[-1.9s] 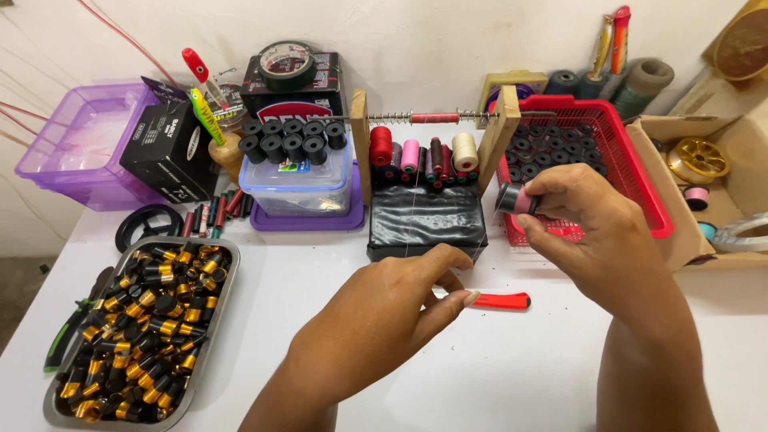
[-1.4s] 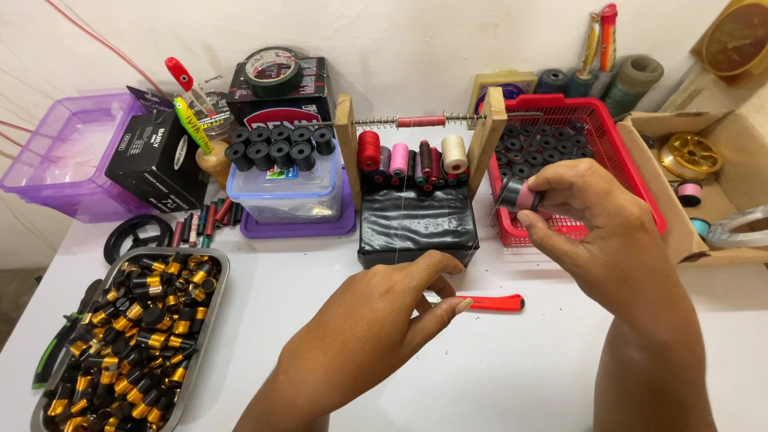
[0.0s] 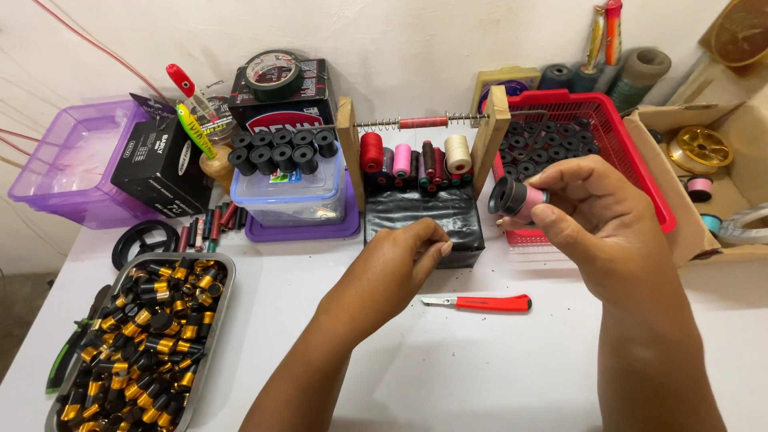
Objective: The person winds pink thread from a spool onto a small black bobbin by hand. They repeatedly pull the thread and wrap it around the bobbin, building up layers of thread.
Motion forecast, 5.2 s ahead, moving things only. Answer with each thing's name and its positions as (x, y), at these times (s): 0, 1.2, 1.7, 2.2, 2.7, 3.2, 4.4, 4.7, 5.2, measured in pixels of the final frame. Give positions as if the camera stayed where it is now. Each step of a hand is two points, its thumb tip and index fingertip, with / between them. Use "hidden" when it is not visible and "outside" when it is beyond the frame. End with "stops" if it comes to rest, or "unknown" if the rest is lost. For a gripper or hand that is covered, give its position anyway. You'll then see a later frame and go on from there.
black bobbin with pink thread: (517, 199) (434, 249) (478, 201) (509, 182) (491, 207) (473, 229) (456, 238) (468, 217) (505, 187)
left hand: (444, 247)/(442, 258) (359, 223)/(364, 227) (396, 262)/(396, 261) (430, 264)/(425, 276) (431, 251)/(425, 266) (428, 244)/(424, 255) (368, 243)/(368, 246) (385, 262)/(379, 270) (414, 279)/(410, 288)
right hand: (536, 208)/(537, 187) (440, 269)/(436, 252) (481, 222)/(491, 199) (515, 201)/(528, 173) (510, 214)/(512, 196) (493, 240)/(490, 219) (459, 260)/(461, 243) (472, 239)/(478, 221) (506, 210)/(523, 184)

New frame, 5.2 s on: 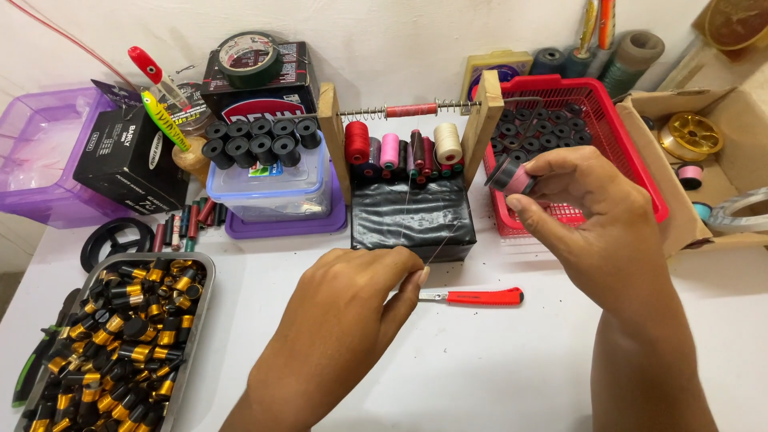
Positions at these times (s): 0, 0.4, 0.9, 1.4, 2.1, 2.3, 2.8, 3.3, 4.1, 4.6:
black bobbin with pink thread: (511, 176) (514, 179) (512, 173) (520, 168) (501, 196) (487, 215) (450, 287) (448, 247) (482, 197) (483, 206)
left hand: (417, 277)/(412, 286) (426, 264)/(417, 281) (411, 267)/(412, 268) (417, 260)/(412, 271) (430, 234)/(424, 244) (424, 225)/(419, 235) (392, 204)/(390, 212) (385, 233)/(385, 235) (410, 252)/(401, 265) (420, 245)/(415, 255)
right hand: (512, 202)/(531, 174) (524, 201)/(541, 173) (518, 194)/(528, 168) (525, 185)/(541, 163) (522, 196)/(521, 185) (509, 216)/(504, 202) (465, 297)/(459, 275) (454, 270)/(455, 248) (482, 218)/(496, 194) (498, 226)/(509, 197)

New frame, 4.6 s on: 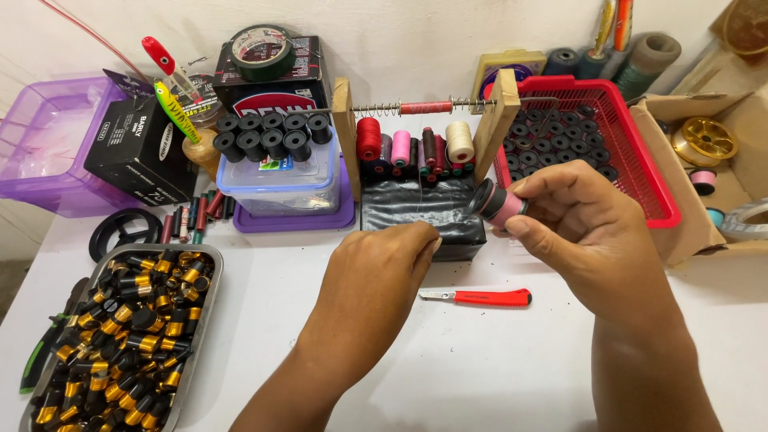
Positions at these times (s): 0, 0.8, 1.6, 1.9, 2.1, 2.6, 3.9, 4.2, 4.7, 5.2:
black bobbin with pink thread: (498, 205) (481, 257) (462, 285) (472, 239) (479, 226) (502, 197) (505, 208) (492, 225) (478, 263) (469, 324)
left hand: (432, 242)/(426, 253) (428, 227)/(425, 233) (382, 221)/(383, 218) (379, 246)/(382, 251) (388, 258)/(391, 262) (414, 268)/(411, 276) (438, 247)/(431, 259) (439, 237)/(434, 247) (426, 222)/(423, 226) (383, 194)/(391, 180)
right hand: (512, 226)/(524, 197) (508, 267)/(497, 238) (471, 307)/(470, 290) (477, 262)/(482, 249) (486, 248)/(487, 233) (503, 218)/(512, 202) (524, 210)/(512, 203) (509, 225)/(496, 217) (506, 273)/(486, 245) (495, 341)/(475, 308)

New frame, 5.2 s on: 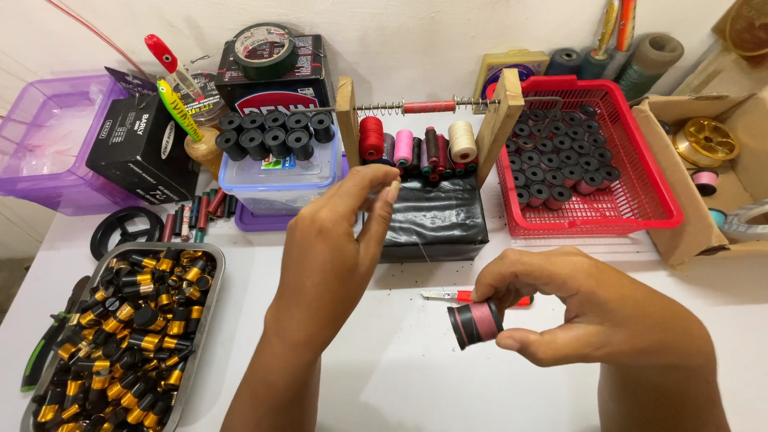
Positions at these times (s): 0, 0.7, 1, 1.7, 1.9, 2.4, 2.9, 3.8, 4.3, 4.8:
black bobbin with pink thread: (475, 323) (488, 217) (512, 195) (525, 192) (514, 210) (493, 236) (474, 308) (482, 222) (501, 201) (505, 193)
left hand: (391, 193)/(399, 179) (392, 262)/(395, 259) (398, 268)/(398, 272) (428, 247)/(419, 263) (435, 240)/(426, 254) (438, 225)/(429, 237) (430, 216)/(430, 216) (391, 254)/(394, 254) (409, 275)/(404, 277) (419, 273)/(407, 277)
right hand: (502, 340)/(481, 307) (494, 247)/(497, 216) (513, 228)/(527, 191) (544, 216)/(546, 187) (536, 226)/(525, 203) (518, 250)/(501, 228) (502, 326)/(480, 289) (489, 253)/(492, 224) (503, 234)/(515, 194) (508, 227)/(525, 187)

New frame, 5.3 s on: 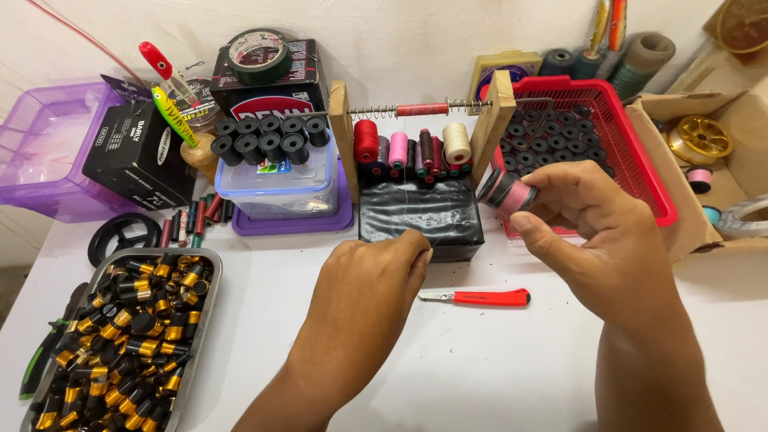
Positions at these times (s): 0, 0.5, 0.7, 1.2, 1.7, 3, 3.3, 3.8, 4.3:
black bobbin with pink thread: (506, 192) (489, 224) (483, 229) (471, 272) (469, 315) (504, 189) (513, 181) (516, 171) (507, 178)
left hand: (421, 252)/(412, 267) (432, 236)/(425, 246) (435, 234)/(428, 242) (430, 225)/(427, 228) (384, 197)/(390, 195) (405, 263)/(405, 261) (413, 253)/(410, 263) (430, 250)/(425, 262) (427, 247)/(422, 261)
right hand: (516, 219)/(525, 188) (510, 241)/(500, 217) (508, 245)/(494, 221) (500, 287)/(479, 257) (498, 329)/(478, 303) (508, 222)/(523, 185) (520, 210)/(535, 174) (530, 195)/(535, 162) (518, 200)/(520, 167)

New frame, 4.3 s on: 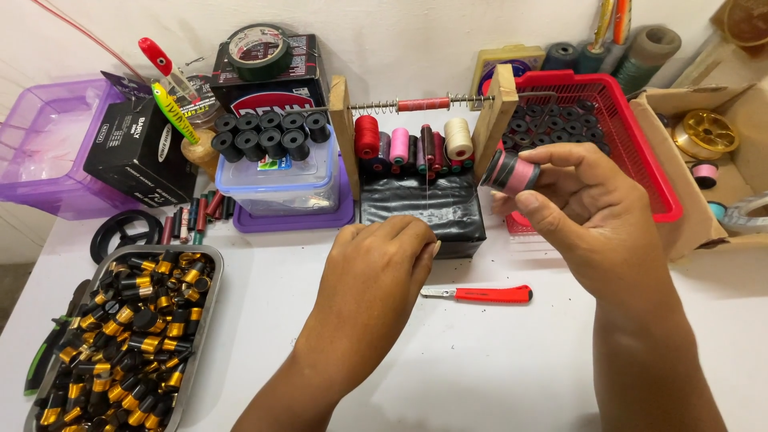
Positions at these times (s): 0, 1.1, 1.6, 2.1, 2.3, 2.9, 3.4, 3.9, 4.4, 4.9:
black bobbin with pink thread: (511, 174) (474, 312) (471, 256) (491, 210) (494, 205) (505, 182) (517, 169) (502, 179) (482, 211) (473, 282)
left hand: (430, 244)/(425, 258) (406, 200)/(411, 194) (387, 240)/(384, 239) (392, 258)/(389, 265) (395, 261)/(392, 267) (388, 238)/(388, 237) (417, 255)/(408, 266) (430, 245)/(415, 259) (435, 231)/(424, 245) (418, 210)/(417, 209)
right hand: (523, 196)/(525, 163) (500, 328)/(476, 298) (482, 284)/(474, 252) (496, 242)/(498, 209) (501, 238)/(503, 200) (510, 206)/(514, 183) (520, 195)/(538, 161) (519, 194)/(518, 177) (499, 212)/(488, 208) (498, 293)/(477, 267)

